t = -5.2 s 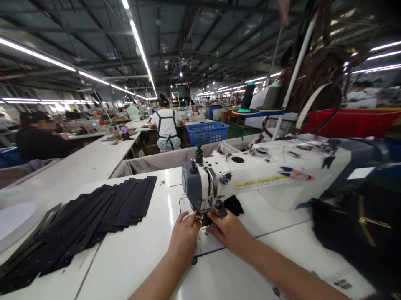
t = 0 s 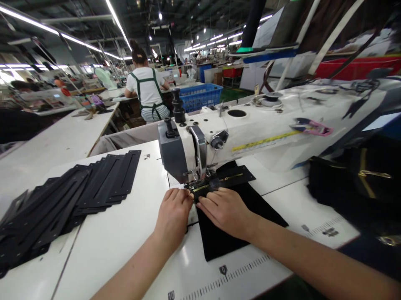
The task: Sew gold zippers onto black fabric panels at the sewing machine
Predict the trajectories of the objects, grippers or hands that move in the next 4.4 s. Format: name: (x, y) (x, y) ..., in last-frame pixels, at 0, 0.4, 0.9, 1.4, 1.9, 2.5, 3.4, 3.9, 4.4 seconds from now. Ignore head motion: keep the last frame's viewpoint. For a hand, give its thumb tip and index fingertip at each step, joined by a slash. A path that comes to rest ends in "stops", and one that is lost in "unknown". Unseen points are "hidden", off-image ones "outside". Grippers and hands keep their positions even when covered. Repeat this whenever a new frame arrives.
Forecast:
black fabric panel with gold zipper: (232, 204) (233, 204) (234, 207) (232, 204) (231, 206) (229, 204) (232, 240) (231, 248) (235, 216)
left hand: (189, 203)/(194, 199) (191, 201)/(196, 198) (192, 199)/(196, 196) (191, 196)/(195, 195) (189, 195)/(193, 195) (188, 192)/(191, 195) (203, 216)/(211, 212) (213, 205)/(214, 207) (194, 239)/(197, 254)
right hand: (200, 203)/(199, 202) (203, 196)/(196, 193) (201, 193)/(196, 192) (201, 192)/(196, 190) (200, 192)/(197, 192) (200, 191)/(197, 183) (238, 209)/(235, 220) (249, 233)/(225, 223) (209, 192)/(207, 185)

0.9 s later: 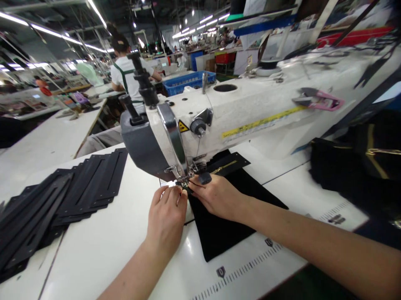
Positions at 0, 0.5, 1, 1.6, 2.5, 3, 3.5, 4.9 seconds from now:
black fabric panel with gold zipper: (229, 203) (227, 199) (226, 201) (224, 199) (225, 248) (224, 260) (230, 215) (227, 230)
left hand: (182, 198)/(188, 194) (181, 195)/(186, 192) (179, 194)/(185, 193) (178, 191)/(182, 193) (191, 220)/(200, 214) (203, 205)/(204, 208) (181, 250)/(186, 266) (185, 213)/(190, 210)
right hand: (193, 191)/(187, 189) (193, 189)/(188, 187) (192, 189)/(188, 189) (192, 188)/(189, 179) (230, 213)/(228, 223) (243, 251)/(212, 235) (200, 189)/(199, 181) (204, 179)/(203, 179)

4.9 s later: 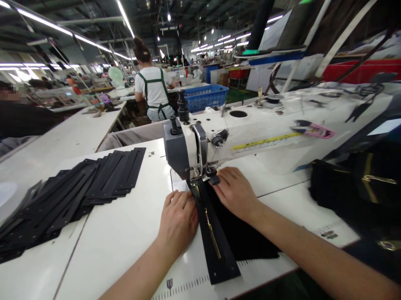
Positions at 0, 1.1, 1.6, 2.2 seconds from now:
black fabric panel with gold zipper: (229, 227) (227, 220) (225, 218) (223, 206)
left hand: (194, 208)/(198, 206) (195, 201)/(201, 196) (195, 211)/(202, 208) (193, 202)/(199, 197)
right hand: (212, 181)/(211, 181) (203, 193)/(197, 188) (207, 203)/(198, 192) (202, 203)/(201, 200)

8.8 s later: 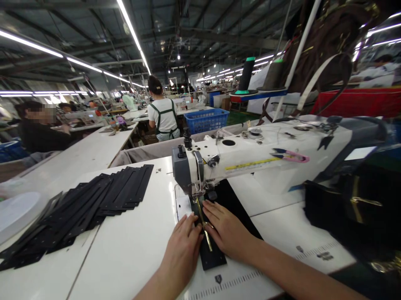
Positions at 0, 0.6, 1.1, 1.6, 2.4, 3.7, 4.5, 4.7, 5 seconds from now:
black fabric panel with gold zipper: (222, 218) (221, 213) (219, 207) (218, 206) (217, 205) (219, 193) stops
left hand: (198, 233)/(204, 226) (197, 221)/(202, 221) (193, 210)/(198, 212) (192, 209)/(197, 212) (196, 231)/(202, 221) (191, 206)/(196, 207) stops
right hand: (208, 225)/(201, 209) (205, 213)/(198, 203) (202, 203)/(198, 202) (201, 194)/(199, 197) (206, 235)/(200, 216) (202, 210)/(196, 202) (201, 207)/(197, 203) stops

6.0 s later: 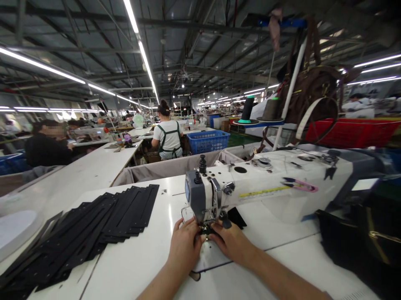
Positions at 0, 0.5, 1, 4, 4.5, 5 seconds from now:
black fabric panel with gold zipper: (232, 219) (233, 223) (246, 239) (247, 260) stops
left hand: (200, 236)/(204, 235) (201, 238)/(206, 241) (204, 241)/(207, 238) (204, 245)/(211, 242) (205, 247)/(211, 241) (207, 244)/(210, 242)
right hand: (213, 234)/(206, 227) (211, 237)/(208, 228) (217, 267)/(218, 239) unknown

